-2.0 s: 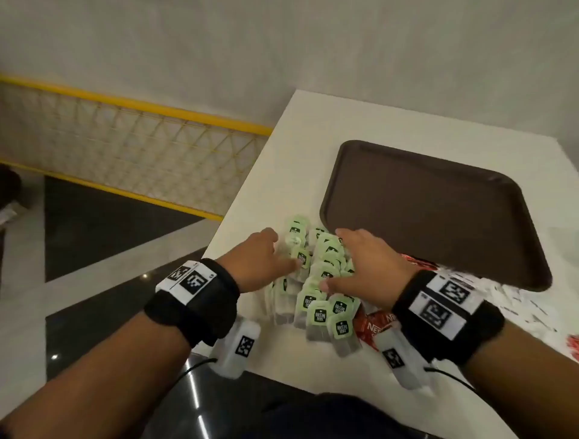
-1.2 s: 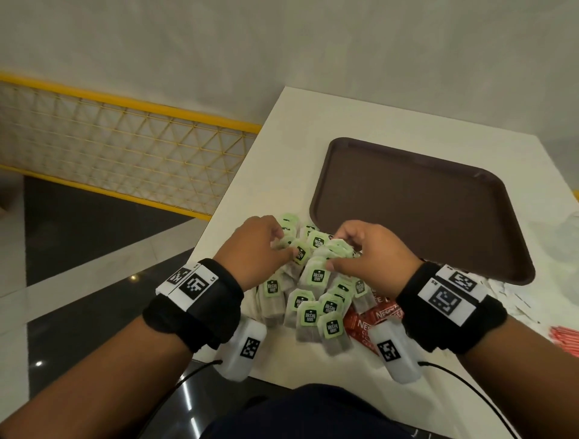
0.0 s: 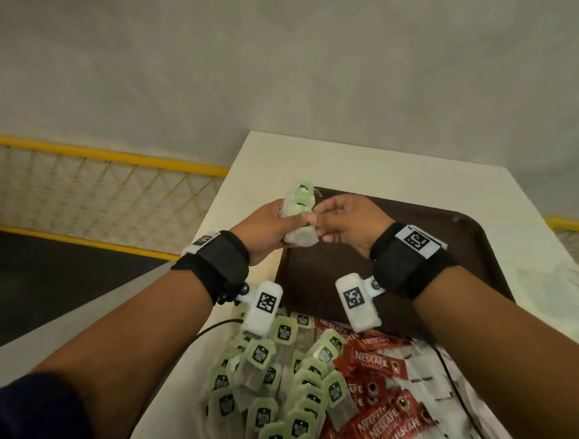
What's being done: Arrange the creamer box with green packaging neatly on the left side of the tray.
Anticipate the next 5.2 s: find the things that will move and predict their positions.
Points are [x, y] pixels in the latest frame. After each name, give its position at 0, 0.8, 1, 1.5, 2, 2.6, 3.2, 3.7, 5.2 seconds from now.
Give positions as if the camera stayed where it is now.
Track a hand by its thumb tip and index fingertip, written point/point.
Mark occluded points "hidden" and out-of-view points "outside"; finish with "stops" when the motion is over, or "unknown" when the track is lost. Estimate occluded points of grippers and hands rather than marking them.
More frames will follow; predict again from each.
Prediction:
bunch of green-tagged tea bags: [300, 215] [282, 188] [281, 189] [289, 183] [282, 187] [283, 186] [284, 185] [278, 189] [284, 194]
green-tagged tea bag: hidden hidden hidden hidden hidden hidden [289, 196] [305, 208] hidden
left hand: [320, 215]/[317, 210] [289, 187]/[290, 187] [290, 190]/[291, 190] [300, 193]/[302, 187] [285, 190]/[289, 190] [289, 186]/[291, 188] [286, 191]/[291, 192] [282, 190]/[284, 195] [289, 204]/[292, 206]
right hand: [306, 218]/[311, 215] [319, 194]/[321, 194] [317, 199]/[319, 198] [304, 197]/[308, 197] [312, 202]/[319, 203] [309, 199]/[313, 201] [302, 190]/[309, 197] [308, 208]/[311, 212] [303, 195]/[309, 206]

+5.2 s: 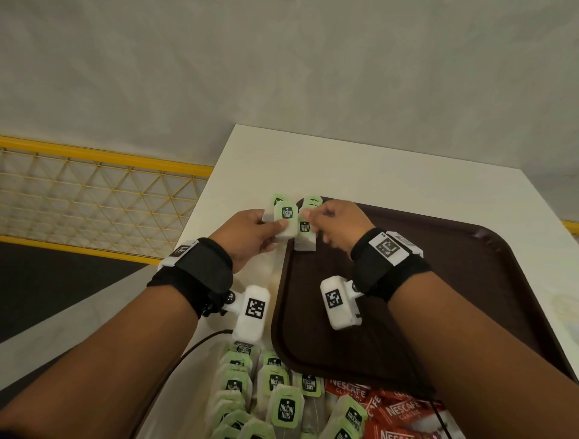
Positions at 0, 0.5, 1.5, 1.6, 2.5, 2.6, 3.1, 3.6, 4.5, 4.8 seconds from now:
green-tagged tea bag: [286, 218] [304, 236] hidden hidden hidden hidden hidden hidden hidden hidden
green-tagged tea bag: hidden [273, 211] [304, 244] [303, 245] [298, 262] [298, 262] hidden hidden hidden hidden
bunch of green-tagged tea bags: hidden hidden hidden hidden [234, 375] [234, 374] [281, 308] [275, 246] [267, 245] [275, 246]
left hand: [286, 221]/[289, 221] [275, 212]/[277, 220] [279, 231]/[281, 231] [275, 231]/[277, 232] [219, 352]/[233, 345] [225, 336]/[236, 338] [285, 316]/[302, 298] [290, 250]/[294, 245] [276, 253]/[276, 240] [282, 251]/[289, 245]
right hand: [303, 210]/[310, 221] [305, 239]/[311, 240] [303, 247]/[314, 249] [302, 245]/[316, 247] [233, 389]/[246, 372] [235, 387]/[247, 372] [290, 292]/[298, 290] [303, 263]/[308, 262] [302, 241]/[314, 253] [299, 259]/[304, 259]

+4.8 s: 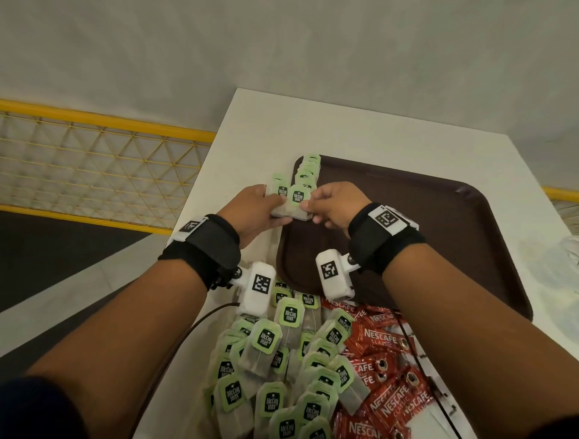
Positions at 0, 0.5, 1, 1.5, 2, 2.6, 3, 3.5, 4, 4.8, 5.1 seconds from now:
green-tagged tea bag: hidden hidden hidden [266, 203] [285, 205] [300, 223] [298, 230] [298, 230] hidden hidden hidden
green-tagged tea bag: hidden hidden hidden hidden hidden hidden hidden hidden [277, 240] [301, 236] [300, 231]
green-tagged tea bag: hidden hidden hidden hidden hidden [252, 280] [252, 280] [259, 279] [271, 242] [283, 232] [282, 232]
left hand: [284, 196]/[291, 194] [271, 196]/[278, 196] [279, 199]/[286, 199] [264, 204]/[272, 204] [284, 211]/[276, 208] [266, 203]/[271, 207] [265, 269]/[255, 248] [260, 294]/[246, 270] [280, 252]/[274, 239] [281, 224]/[278, 222] [275, 231]/[272, 226]
right hand: [300, 205]/[304, 205] [303, 209]/[311, 214] [299, 207]/[305, 209] [299, 210]/[310, 214] [293, 206]/[296, 210] [307, 227]/[313, 228] [302, 229]/[314, 232] [285, 250]/[299, 253] [281, 237]/[290, 235] [305, 230]/[308, 231] [302, 224]/[308, 228]

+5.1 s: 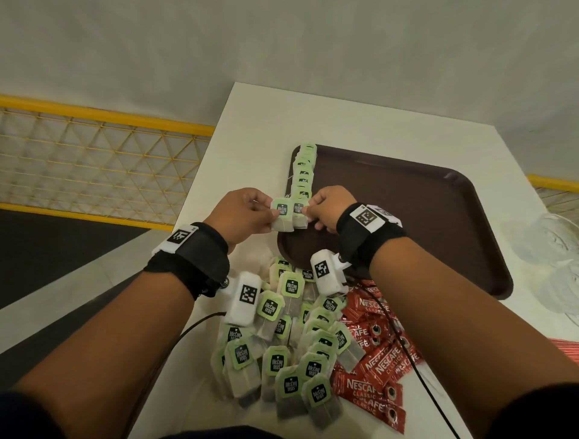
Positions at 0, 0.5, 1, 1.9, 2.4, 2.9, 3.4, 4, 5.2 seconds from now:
green-tagged tea bag: [282, 215] [292, 213] [298, 221] [301, 233] [301, 233] hidden hidden hidden hidden
bunch of green-tagged tea bags: hidden hidden [321, 337] [318, 327] [319, 303] [308, 240] [288, 210] [269, 210] [265, 207]
green-tagged tea bag: hidden hidden [268, 315] [269, 300] [284, 273] [283, 215] [263, 200] [245, 198] [240, 199]
green-tagged tea bag: hidden hidden hidden hidden hidden [334, 256] [313, 230] [297, 230] hidden
left hand: [277, 213]/[273, 209] [286, 213]/[281, 207] [271, 203]/[273, 205] [278, 311]/[273, 282] [299, 279]/[299, 270] [299, 213]/[301, 218] [292, 220]/[275, 194] [273, 216]/[257, 192] [265, 207]/[250, 193]
right hand: [301, 208]/[307, 211] [293, 210]/[298, 217] [298, 217]/[309, 221] [315, 352]/[326, 325] [331, 310]/[332, 300] [313, 242]/[316, 233] [310, 223]/[309, 212] [293, 226]/[295, 214] [303, 224]/[308, 218]

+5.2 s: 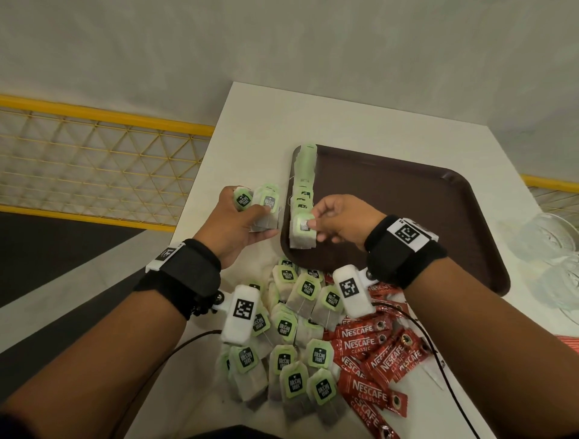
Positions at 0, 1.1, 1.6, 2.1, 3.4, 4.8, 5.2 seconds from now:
bunch of green-tagged tea bags: [267, 207] [286, 211] [271, 216] [269, 218] [276, 213] [273, 217] [286, 211]
green-tagged tea bag: [243, 199] [260, 204] [247, 208] [245, 211] [251, 207] [248, 211] [259, 207]
green-tagged tea bag: hidden hidden [312, 241] [308, 238] [300, 235] hidden hidden
left hand: [268, 207]/[253, 193] [293, 217]/[275, 198] [274, 212]/[260, 203] [273, 215]/[259, 204] [276, 219]/[266, 203] [274, 216]/[259, 206] [284, 211]/[271, 201]
right hand: [306, 224]/[311, 218] [295, 213]/[304, 211] [316, 237]/[317, 232] [307, 252]/[308, 235] [289, 214]/[297, 216] [298, 220]/[303, 214] [292, 212]/[302, 212]

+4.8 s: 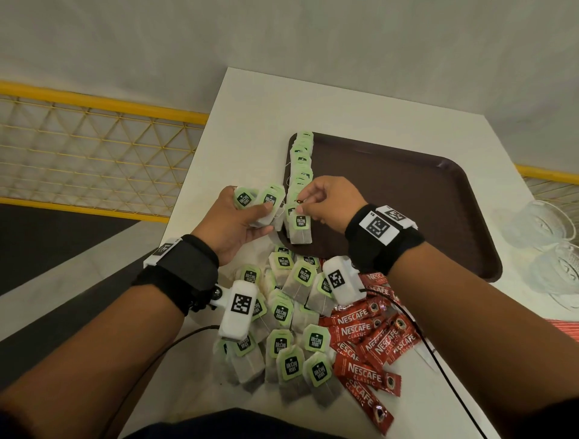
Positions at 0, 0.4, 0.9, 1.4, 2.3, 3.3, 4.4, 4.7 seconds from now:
bunch of green-tagged tea bags: [270, 205] [282, 198] [280, 211] [266, 201] [276, 195] [293, 135] hidden hidden
green-tagged tea bag: [244, 198] [256, 194] [247, 199] [234, 194] [243, 189] [274, 118] [293, 119] [284, 117]
green-tagged tea bag: hidden hidden hidden hidden hidden [327, 142] [324, 130] [324, 130]
left hand: [270, 202]/[255, 193] [280, 198]/[267, 188] [270, 203]/[258, 195] [257, 194]/[243, 189] [268, 191]/[254, 183] [294, 127]/[282, 116] [308, 129]/[302, 125] [296, 129]/[297, 124]
right hand: [295, 207]/[300, 201] [289, 198]/[298, 199] [309, 217]/[312, 213] [306, 230]/[311, 223] [305, 201]/[317, 204] [336, 146]/[336, 141] [319, 147]/[321, 144] [330, 150]/[331, 150]

